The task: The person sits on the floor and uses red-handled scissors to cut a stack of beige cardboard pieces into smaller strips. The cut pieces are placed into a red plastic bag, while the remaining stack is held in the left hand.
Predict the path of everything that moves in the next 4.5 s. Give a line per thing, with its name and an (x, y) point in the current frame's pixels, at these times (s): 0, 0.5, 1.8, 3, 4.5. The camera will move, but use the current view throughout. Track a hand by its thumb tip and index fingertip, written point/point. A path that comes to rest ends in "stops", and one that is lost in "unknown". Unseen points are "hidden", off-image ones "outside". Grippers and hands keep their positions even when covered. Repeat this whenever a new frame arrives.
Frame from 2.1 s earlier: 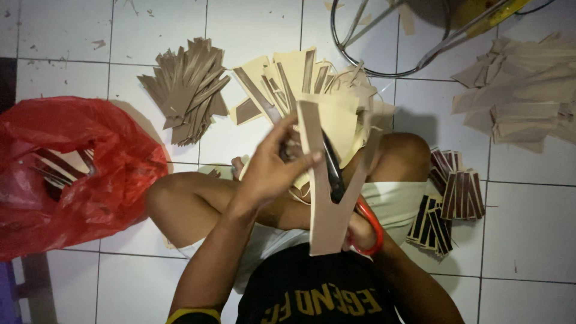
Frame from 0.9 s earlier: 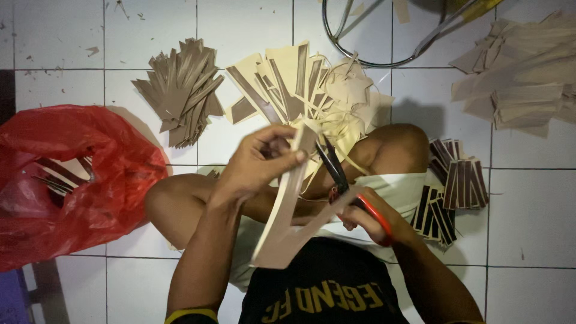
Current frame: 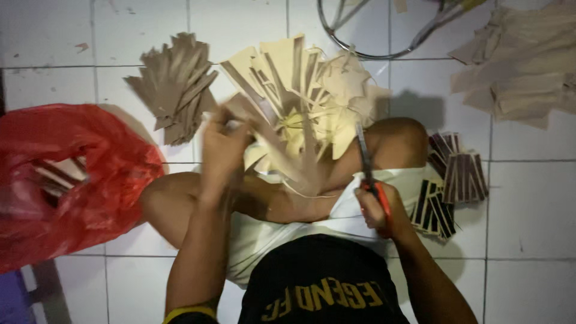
red-handled scissors: (370, 180) (329, 198) (337, 196) (337, 188) (338, 191)
brown V-shaped cardboard piece: (281, 151) (247, 72) (269, 67) (283, 87) (295, 153)
left hand: (259, 125)/(251, 106) (292, 140)/(292, 123) (301, 143)/(294, 117) (305, 160)/(288, 114) (300, 146)/(278, 101)
right hand: (359, 192)/(365, 203) (323, 211)/(325, 217) (331, 208)/(333, 215) (329, 202)/(340, 217) (330, 207)/(331, 224)

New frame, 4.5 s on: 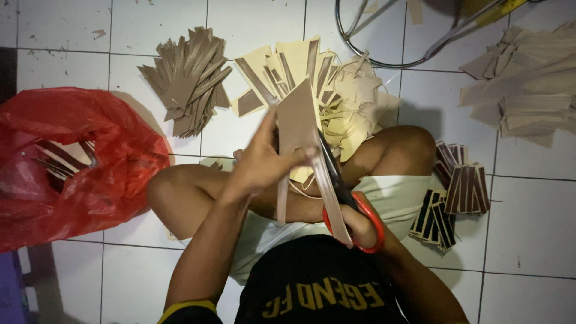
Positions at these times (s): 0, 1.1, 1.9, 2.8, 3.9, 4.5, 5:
red-handled scissors: (344, 193) (369, 183) (388, 178) (406, 182) (392, 202) (343, 186) (348, 176)
brown V-shaped cardboard piece: (303, 153) (326, 161) (280, 184) (142, 83) (174, 75) stops
beige cardboard piece with brown V: (264, 76) (264, 76) (264, 76) (264, 76) (270, 58) (250, 98) (252, 101)
left hand: (312, 146)/(292, 100) (301, 135)/(304, 113) (288, 135)/(307, 120) (140, 93)/(126, 88) (282, 78)/(277, 80) (313, 123)/(310, 118) (320, 123)/(323, 123)
right hand: (335, 209)/(334, 226) (354, 190)/(357, 203) (371, 186)/(369, 194) (391, 183)/(392, 194) (378, 203)/(381, 212) (331, 197)/(332, 191) (335, 186)/(339, 194)

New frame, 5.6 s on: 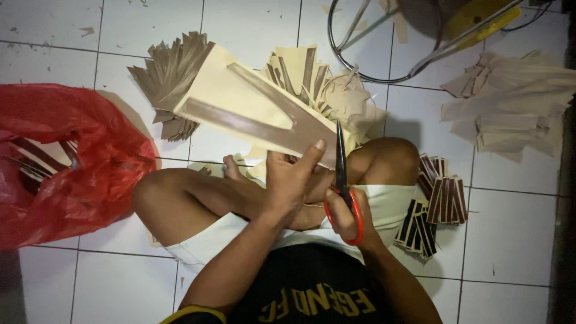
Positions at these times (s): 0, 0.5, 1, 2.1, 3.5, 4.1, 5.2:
red-handled scissors: (342, 185) (335, 201) (336, 199) (336, 193) (338, 192) (348, 194) (333, 204)
beige cardboard piece with brown V: (259, 106) (273, 94) (272, 94) (291, 121) (297, 154) (288, 184) (310, 108)
left hand: (321, 140)/(318, 138) (306, 152)/(308, 140) (307, 150)/(306, 145) (310, 151)/(310, 147) (312, 166)/(307, 149) (295, 204)/(286, 178) (299, 145)/(297, 123)
right hand: (329, 193)/(333, 210) (330, 214)/(331, 226) (332, 211)/(331, 226) (330, 207)/(330, 221) (327, 199)/(321, 215) (340, 209)/(338, 212) (328, 220)/(333, 235)

